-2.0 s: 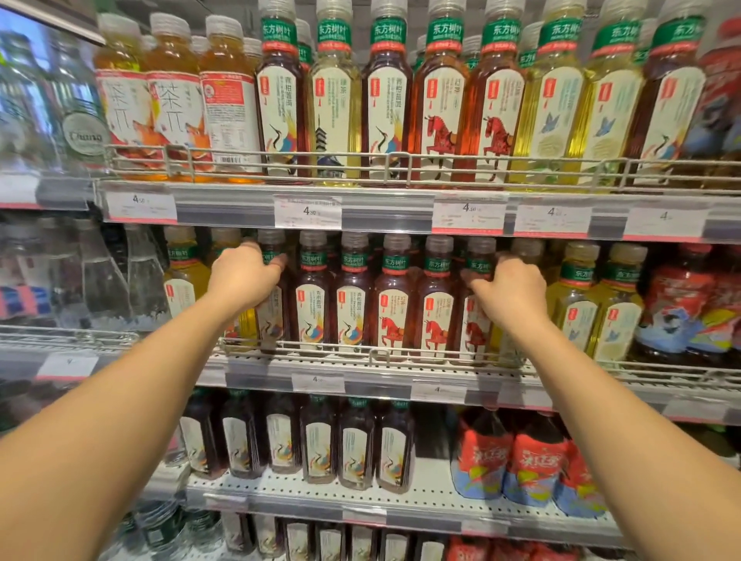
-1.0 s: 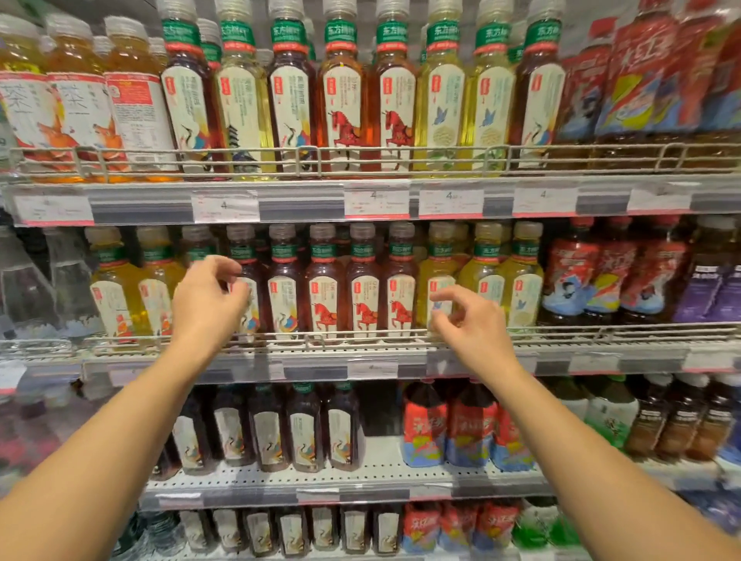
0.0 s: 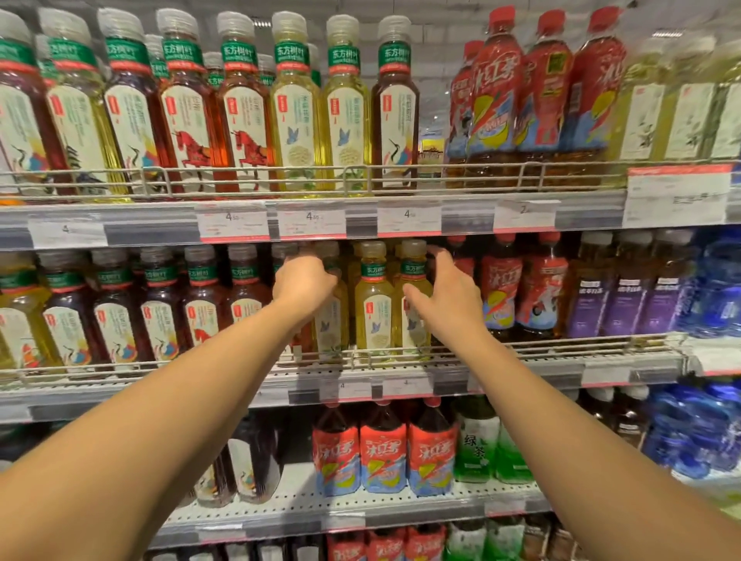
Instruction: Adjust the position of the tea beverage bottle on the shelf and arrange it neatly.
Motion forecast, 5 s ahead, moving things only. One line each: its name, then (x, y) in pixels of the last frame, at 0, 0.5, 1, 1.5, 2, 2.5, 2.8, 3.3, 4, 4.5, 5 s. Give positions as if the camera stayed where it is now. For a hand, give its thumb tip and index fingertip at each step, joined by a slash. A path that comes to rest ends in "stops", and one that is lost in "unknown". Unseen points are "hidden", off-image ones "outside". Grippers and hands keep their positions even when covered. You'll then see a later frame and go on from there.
dark tea bottle with crane label: (396, 113) (396, 113) (396, 113) (396, 113) (396, 113) (396, 113) (396, 113) (396, 113) (395, 119) (371, 47) (323, 93)
yellow-green tea bottle with pagoda label: (83, 118) (83, 118) (83, 118) (83, 118) (83, 118) (83, 118) (83, 118) (83, 118) (83, 118) (83, 118) (101, 126)
left hand: (330, 274)/(319, 284) (339, 273)/(324, 280) (340, 274)/(325, 281) (339, 273)/(323, 281) (338, 275)/(321, 271) (335, 289)/(314, 261) (320, 265)/(318, 254) (219, 218)/(221, 182) (208, 263)/(209, 209) (190, 246)/(203, 205) (62, 59)/(7, 22)
right hand: (407, 285)/(430, 254) (360, 289)/(387, 278) (404, 263)/(417, 250) (408, 274)/(426, 277) (403, 275)/(422, 271) (412, 285)/(411, 267) (392, 210)/(389, 207) (344, 100)/(345, 85) (374, 60)/(394, 14) outside outside

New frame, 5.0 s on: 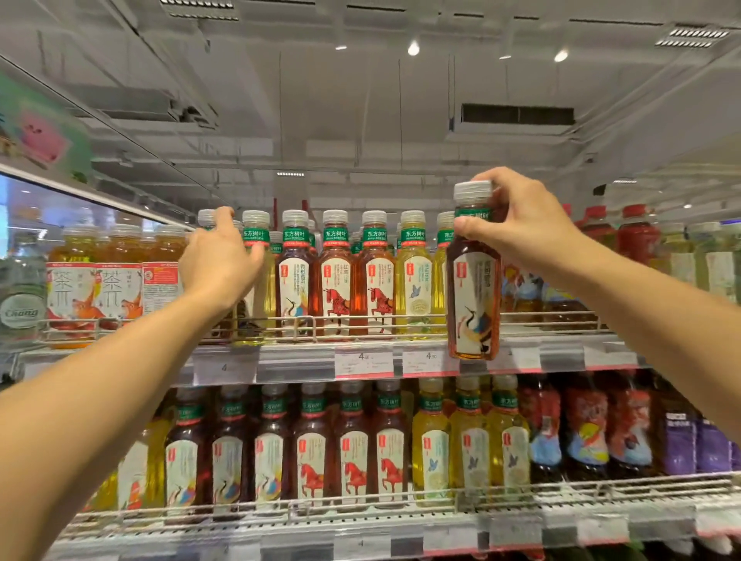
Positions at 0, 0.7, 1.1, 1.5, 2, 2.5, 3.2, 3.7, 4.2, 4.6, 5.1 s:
dark tea bottle with crane label: (474, 275) (446, 284) (348, 287) (250, 239) (255, 276) stops
yellow-green tea bottle with pagoda label: (255, 281) (238, 263) (187, 335) (192, 407) (200, 408) (196, 410) (373, 368) (502, 268) (496, 273) (484, 278) (484, 277)
left hand: (257, 242)/(226, 220) (249, 232)/(222, 229) (206, 290)/(197, 276) (213, 367)/(203, 353) (208, 366)/(201, 352) (212, 367)/(205, 352) (384, 311)/(374, 296) (461, 357)/(443, 329) (453, 363)/(441, 348) (456, 359)/(440, 347) (422, 223)/(398, 200)
right hand: (454, 221)/(467, 188) (421, 234)/(432, 200) (313, 232)/(332, 205) (228, 181)/(259, 167) (224, 232)/(249, 205) (240, 235)/(256, 215) (363, 390)/(369, 320) (502, 279)/(527, 242) (490, 279)/(509, 240) (487, 278)/(496, 256) (490, 279)/(495, 260)

